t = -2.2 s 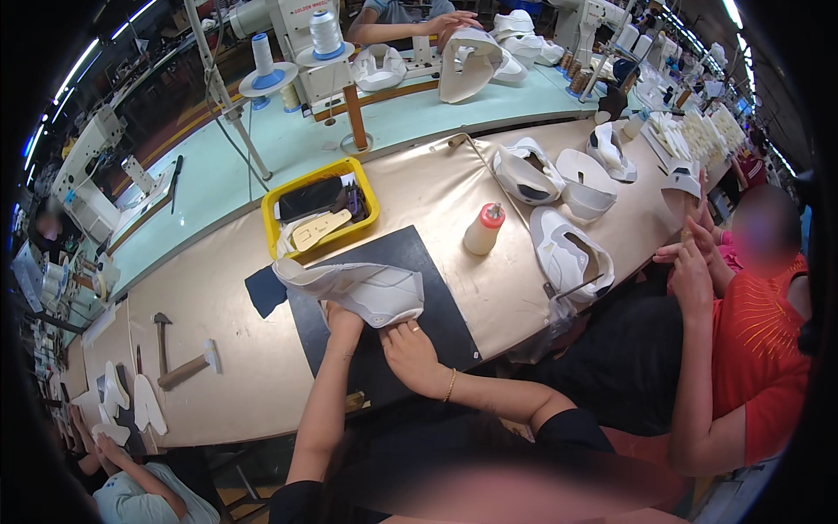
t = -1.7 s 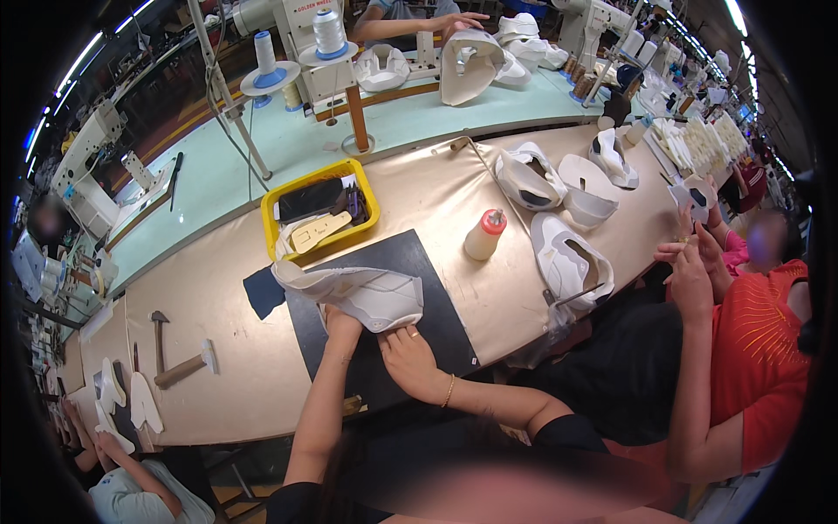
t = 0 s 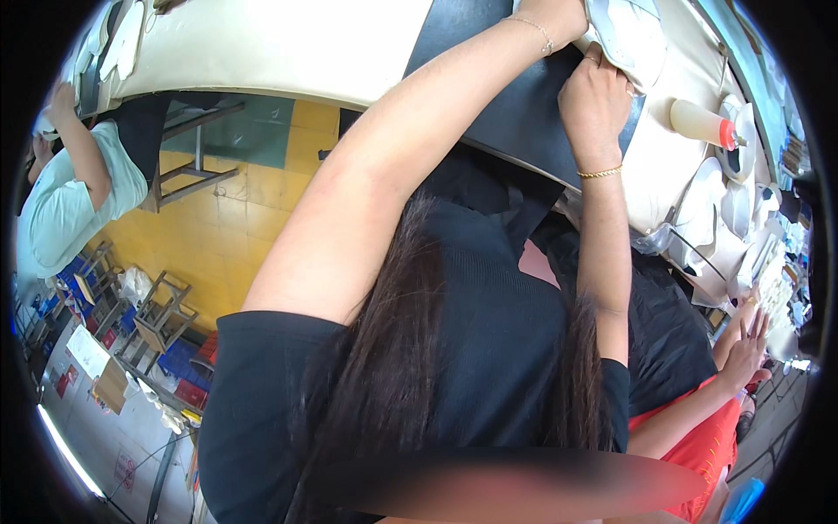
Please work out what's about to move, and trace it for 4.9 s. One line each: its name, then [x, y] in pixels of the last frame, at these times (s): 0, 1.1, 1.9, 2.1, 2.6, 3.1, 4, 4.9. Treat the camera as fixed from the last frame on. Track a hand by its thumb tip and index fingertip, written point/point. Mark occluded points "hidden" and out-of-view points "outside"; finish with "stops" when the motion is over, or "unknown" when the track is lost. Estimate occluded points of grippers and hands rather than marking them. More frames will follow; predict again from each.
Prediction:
white sneaker upper: [626, 37] [583, 9] [629, 31] [626, 29] [632, 37] [620, 24] [618, 28] [604, 23]
left hand: [577, 16]/[580, 10] [567, 20]/[567, 4] outside outside outside outside [538, 1]/outside [552, 13]/outside
right hand: [585, 72]/[594, 48] [558, 54]/[565, 46] [579, 56]/[580, 33] [579, 57]/[581, 35] [572, 51]/[576, 42] [561, 49]/[562, 30] [568, 49]/[565, 44] [564, 46]/[566, 29]

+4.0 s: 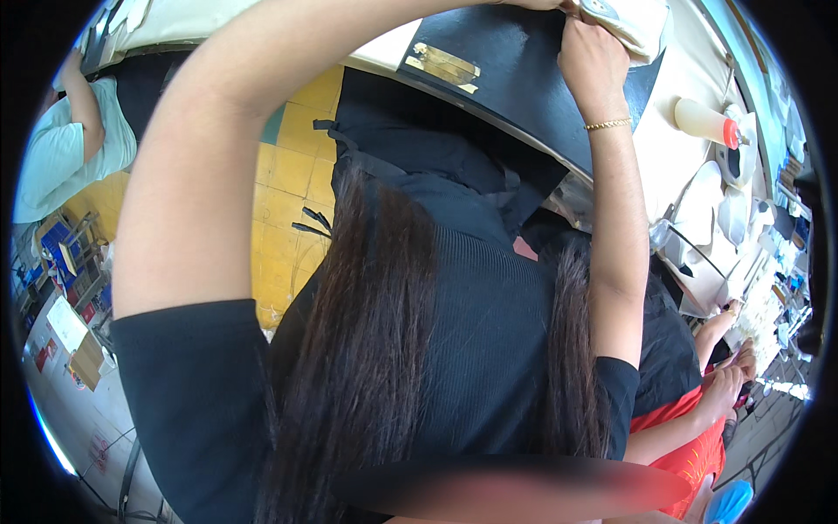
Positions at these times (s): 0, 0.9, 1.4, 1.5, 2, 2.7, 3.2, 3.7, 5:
white sneaker upper: [628, 24] [615, 19] [636, 40] [633, 40] outside [592, 12] [580, 11] [568, 1] [515, 36]
left hand: outside [564, 4]/outside outside outside [556, 1]/outside outside outside [502, 5]/outside [493, 72]/[512, 45]
right hand: [578, 39]/[575, 35] [575, 35]/[577, 20] [565, 27]/[565, 27] [559, 30]/[558, 34] [562, 35]/[563, 9] [557, 32]/[553, 13] [546, 38]/[538, 18] [545, 45]/[532, 17] [528, 88]/[524, 42]

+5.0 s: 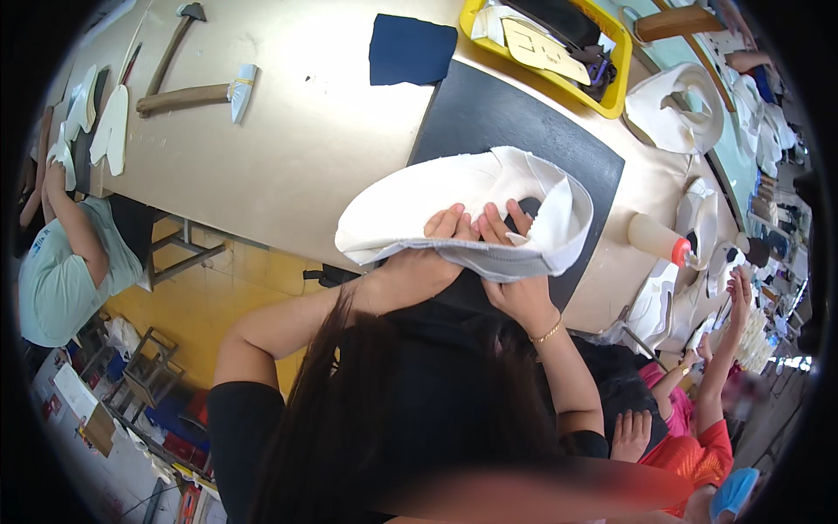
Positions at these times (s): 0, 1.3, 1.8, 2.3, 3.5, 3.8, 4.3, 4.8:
white sneaker upper: [471, 210] [502, 194] [481, 154] [581, 138] [561, 153] [549, 157] [530, 134] [497, 135]
left hand: [452, 252]/[468, 223] [440, 155]/[471, 151] [483, 242]/[493, 210] [493, 215]/[514, 201] [503, 184]/[514, 178] [500, 186]/[513, 180] [500, 173]/[514, 166] [485, 194]/[496, 176]
right hand: [484, 260]/[478, 223] [554, 297]/[583, 264] [488, 154]/[484, 147] [556, 207]/[562, 195] [545, 170]/[554, 167] [529, 169]/[542, 159] [532, 147]/[538, 153] [526, 139]/[526, 141]

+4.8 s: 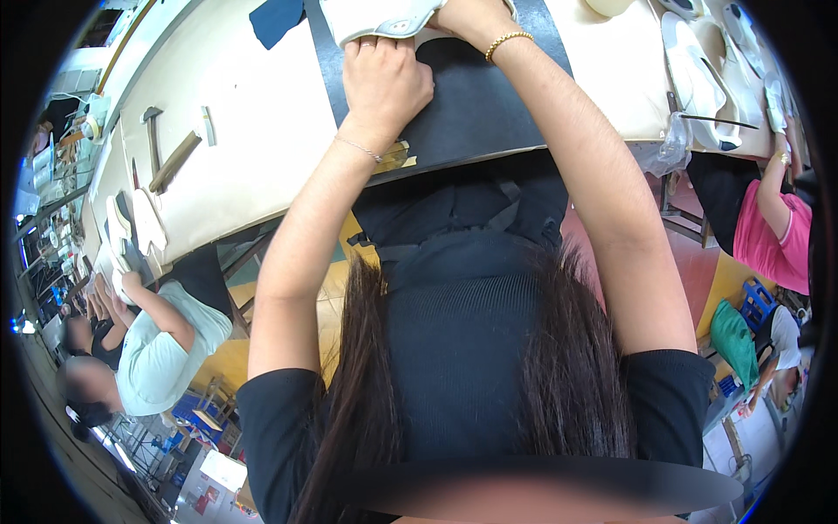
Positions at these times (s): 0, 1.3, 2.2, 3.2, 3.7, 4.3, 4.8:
white sneaker upper: [390, 16] outside outside [346, 21] [379, 12] [475, 27] [476, 33]
left hand: [410, 58]/[405, 38] [439, 54]/[427, 43] [430, 39]/[433, 21] [443, 63]/[413, 27] [456, 67]/[431, 18] [472, 52]/[451, 26] [470, 56]/[447, 31]
right hand: [427, 4]/[436, 8] outside outside outside outside [493, 20]/[497, 14] [498, 16]/[501, 2]

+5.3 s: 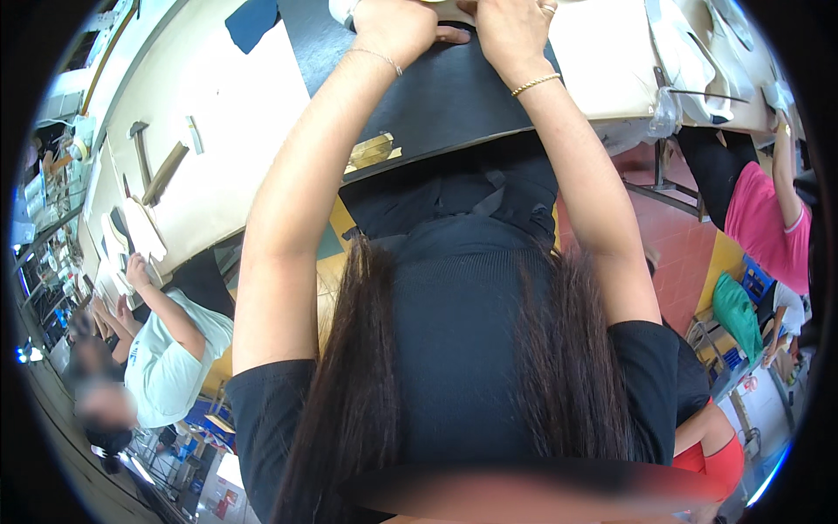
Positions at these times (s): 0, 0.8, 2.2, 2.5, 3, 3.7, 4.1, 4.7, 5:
white sneaker upper: [448, 9] outside [431, 34] outside outside outside outside [345, 141] [390, 106]
left hand: [462, 16]/outside [452, 22]/[444, 19] [421, 110]/[418, 64] [454, 73]/[436, 34] [457, 89]/[447, 40] [457, 60]/outside [377, 47]/[382, 13] [381, 106]/[382, 69] [387, 114]/[381, 73]
right hand: [468, 0]/outside [505, 10]/[489, 0] [490, 75]/[487, 56] [529, 27]/outside [484, 87]/[484, 40] [505, 75]/[485, 10] [513, 22]/[484, 3] [421, 165]/[407, 154] [441, 169]/[424, 154]

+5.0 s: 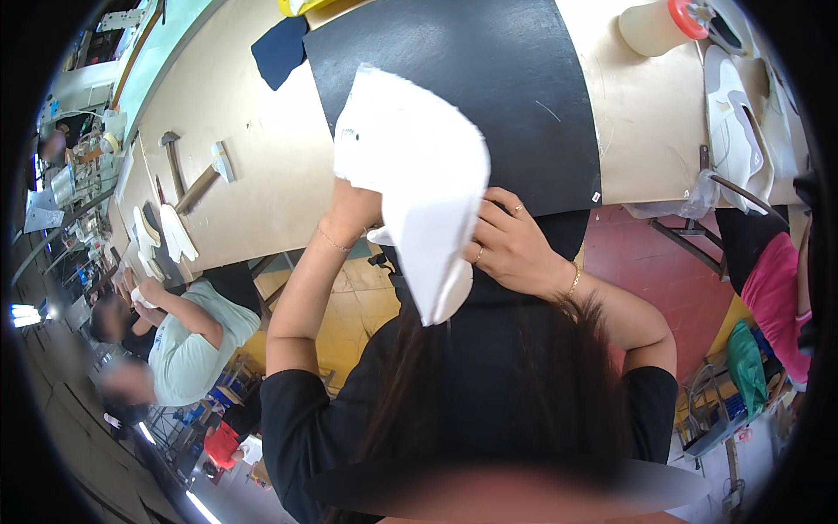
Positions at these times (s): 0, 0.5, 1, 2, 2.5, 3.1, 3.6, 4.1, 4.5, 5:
white sneaker upper: [416, 183] [355, 206] [356, 183] [455, 98] [470, 134] [482, 135] [396, 30] outside [410, 35] [415, 34]
white-headed hammer with wooden handle: [202, 183] [202, 183] [202, 183] [210, 178] [286, 253] [704, 208] [570, 129] [498, 88] [439, 55] [405, 32]
left hand: [417, 170]/[413, 128] [405, 166]/[411, 121] [414, 178]/[362, 103] [230, 164]/[225, 152] [323, 223]/[332, 216] [494, 176]/[512, 116] [373, 51]/outside [392, 63]/[321, 30] [350, 45]/[322, 25] [348, 46]/[335, 29]
right hand: [462, 245]/[447, 232] [459, 209]/[439, 186] [438, 143]/[399, 133] [490, 167]/[480, 140] [492, 271]/[490, 199] [685, 197]/[702, 180] [557, 126]/[560, 91] [479, 88]/[461, 48] [446, 49]/[410, 11] [435, 58]/[391, 13]

